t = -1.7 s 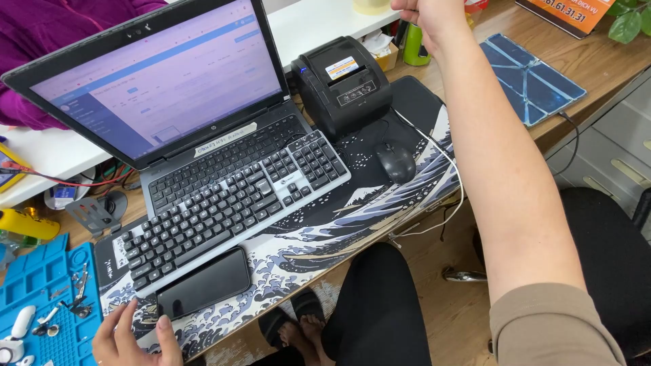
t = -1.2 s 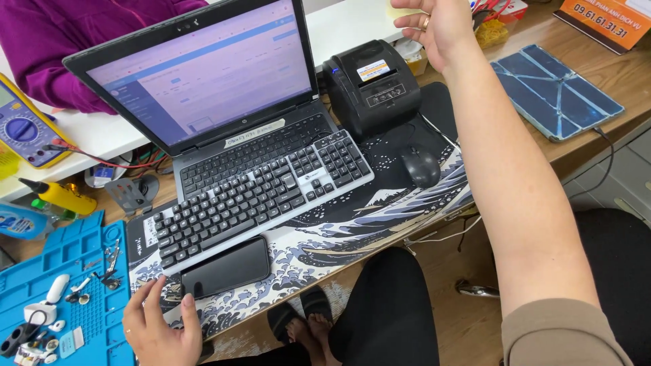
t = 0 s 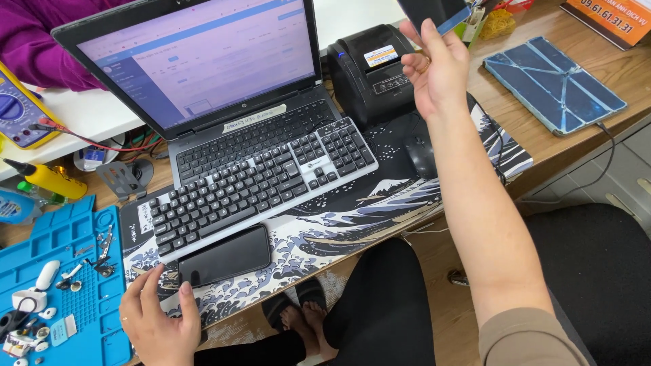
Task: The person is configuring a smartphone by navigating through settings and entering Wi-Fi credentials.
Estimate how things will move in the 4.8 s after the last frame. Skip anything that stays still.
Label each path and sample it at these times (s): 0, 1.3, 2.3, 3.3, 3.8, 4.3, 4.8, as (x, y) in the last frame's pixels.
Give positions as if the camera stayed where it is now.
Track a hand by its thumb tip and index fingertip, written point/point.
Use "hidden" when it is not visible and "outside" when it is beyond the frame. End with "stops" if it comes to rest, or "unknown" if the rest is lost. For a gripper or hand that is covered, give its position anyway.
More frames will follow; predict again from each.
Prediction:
blue Samsung smartphone: (434, 12) (228, 143) (228, 169) (184, 161) (158, 155) (162, 150) (148, 153)
bubble-wrapped part: hidden hidden hidden (455, 26) (252, 65) (212, 147) (214, 144)
left hand: (185, 284)/(161, 268) (179, 152)/(190, 136) (160, 159)/(248, 156) (143, 159)/(220, 141) (121, 159)/(188, 130) (160, 152)/(184, 127) (191, 160)/(166, 130)
right hand: (425, 22)/(427, 36) (273, 120)/(269, 117) (247, 126)/(241, 118) (449, 16)/(438, 26) (270, 64)/(245, 55) (241, 153)/(202, 141) (219, 146)/(211, 118)

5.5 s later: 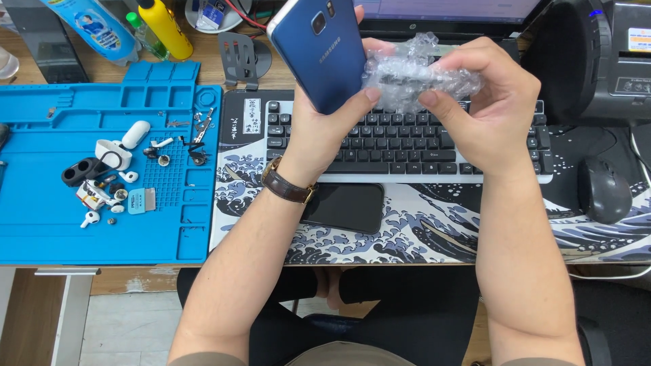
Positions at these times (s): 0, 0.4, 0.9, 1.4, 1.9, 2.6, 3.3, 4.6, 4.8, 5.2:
blue Samsung smartphone: (321, 51) (306, 50) (307, 52) (352, 55) (341, 51) (332, 62) (385, 88) (400, 99) stops
bubble-wrapped part: (417, 76) (423, 65) (464, 38) (469, 35) (445, 31) (416, 64) (421, 17) stops
left hand: (377, 85)/(353, 14) (360, 71)/(340, 23) (256, 54)/(345, 13) (301, 56)/(386, 35) (310, 47)/(366, 22) (286, 42)/(359, 10) (347, 71)/(419, 70) (362, 79)/(421, 107) (363, 81)/(418, 100) (356, 78)/(420, 94)
right hand: (422, 90)/(437, 70) (454, 70)/(465, 61) (470, 56)/(502, 30) (463, 53)/(487, 17) (447, 45)/(500, 5) (406, 83)/(424, 33) (441, 105)/(481, 30) (413, 105)/(419, 64) (402, 105)/(419, 65) (431, 95)/(415, 65)

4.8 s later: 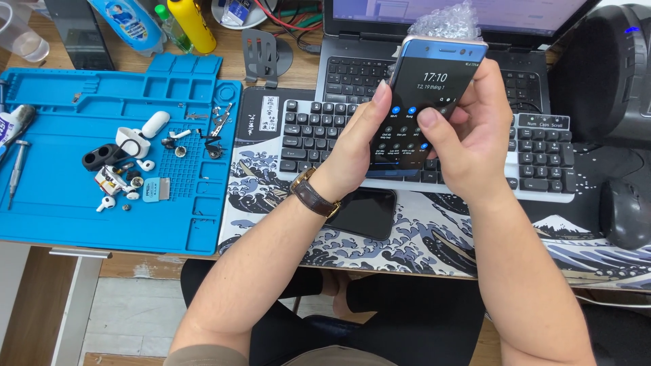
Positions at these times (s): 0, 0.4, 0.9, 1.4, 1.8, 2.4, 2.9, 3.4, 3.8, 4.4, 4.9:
blue Samsung smartphone: (423, 109) (421, 106) (414, 102) (402, 94) (403, 94) (409, 102) (413, 113) (416, 115) (415, 112) (415, 112) (410, 78)
left hand: (385, 86)/(440, 109) (378, 82)/(443, 102) (372, 76)/(436, 91) (357, 70)/(429, 77) (358, 70)/(427, 77) (359, 80)/(417, 85) (365, 87)/(424, 84) (369, 89)/(427, 86) (366, 84)/(425, 80) (365, 85)/(421, 80) (439, 132)/(362, 32)
right hand: (424, 112)/(443, 73) (455, 104)/(440, 72) (447, 106)/(438, 60) (410, 127)/(437, 39) (407, 129)/(439, 41) (413, 143)/(449, 51) (414, 149)/(447, 65) (414, 149)/(447, 72) (413, 148)/(444, 68) (412, 149)/(439, 72) (494, 110)/(483, 20)

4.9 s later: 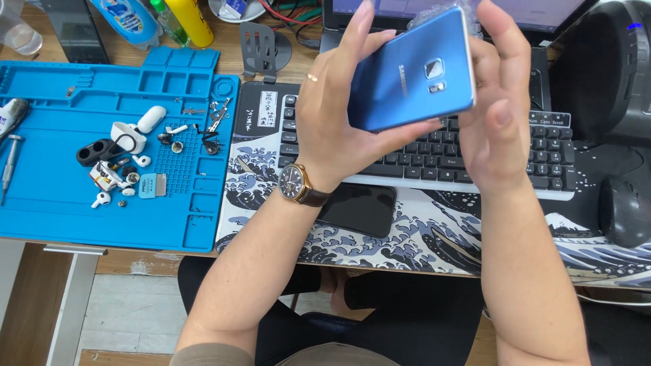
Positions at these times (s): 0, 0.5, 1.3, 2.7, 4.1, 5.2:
blue Samsung smartphone: (412, 73) (406, 76) (397, 75) (410, 92) (436, 120) (419, 104)
left hand: (440, 129)/(363, 25) (433, 116)/(362, 46) (431, 127)/(307, 59) (365, 61)/(429, 69) (411, 102)/(450, 96) (376, 73)/(438, 83)
right hand: (498, 106)/(486, 15) (495, 110)/(476, 21) (477, 117)/(458, 30) (427, 119)/(428, 75) (464, 102)/(450, 88) (456, 106)/(431, 77)

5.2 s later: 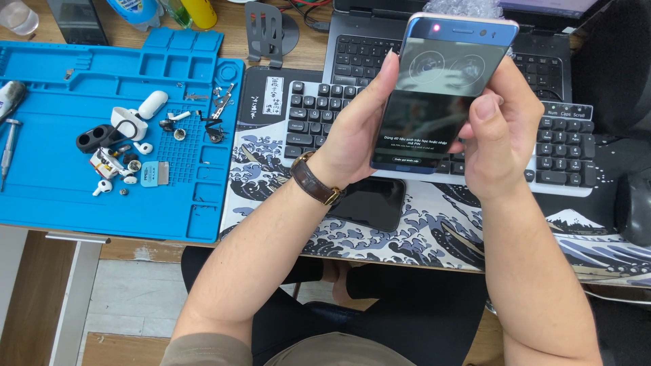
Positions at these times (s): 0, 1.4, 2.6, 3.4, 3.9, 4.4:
blue Samsung smartphone: (437, 94) (420, 80) (431, 89) (432, 87) (392, 68) (384, 68)
left hand: (391, 58)/(458, 71) (369, 41)/(455, 80) (387, 49)/(455, 72) (380, 46)/(464, 79) (350, 36)/(414, 16) (332, 32)/(412, 15)
right hand: (480, 97)/(450, 64) (413, 164)/(422, 73) (490, 79)/(425, 63) (421, 144)/(439, 70) (443, 92)/(431, 34) (442, 95)/(406, 74)

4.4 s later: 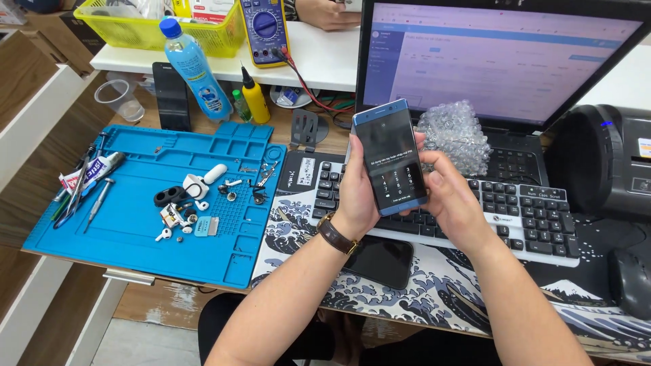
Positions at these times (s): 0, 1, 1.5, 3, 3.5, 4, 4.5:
blue Samsung smartphone: (392, 158) (417, 156) (416, 158) (415, 159) (410, 165) (406, 175) (403, 177)
left hand: (356, 135)/(410, 126) (386, 173)/(385, 122) (405, 185)/(382, 123) (405, 186)/(385, 119) (389, 183)/(375, 129) (375, 162)/(370, 139) (376, 163)/(379, 160)
right hand: (434, 177)/(408, 162) (410, 192)/(431, 139) (409, 195)/(427, 144) (433, 182)/(450, 122) (412, 209)/(453, 134) (425, 190)/(436, 136) (400, 198)/(416, 147)

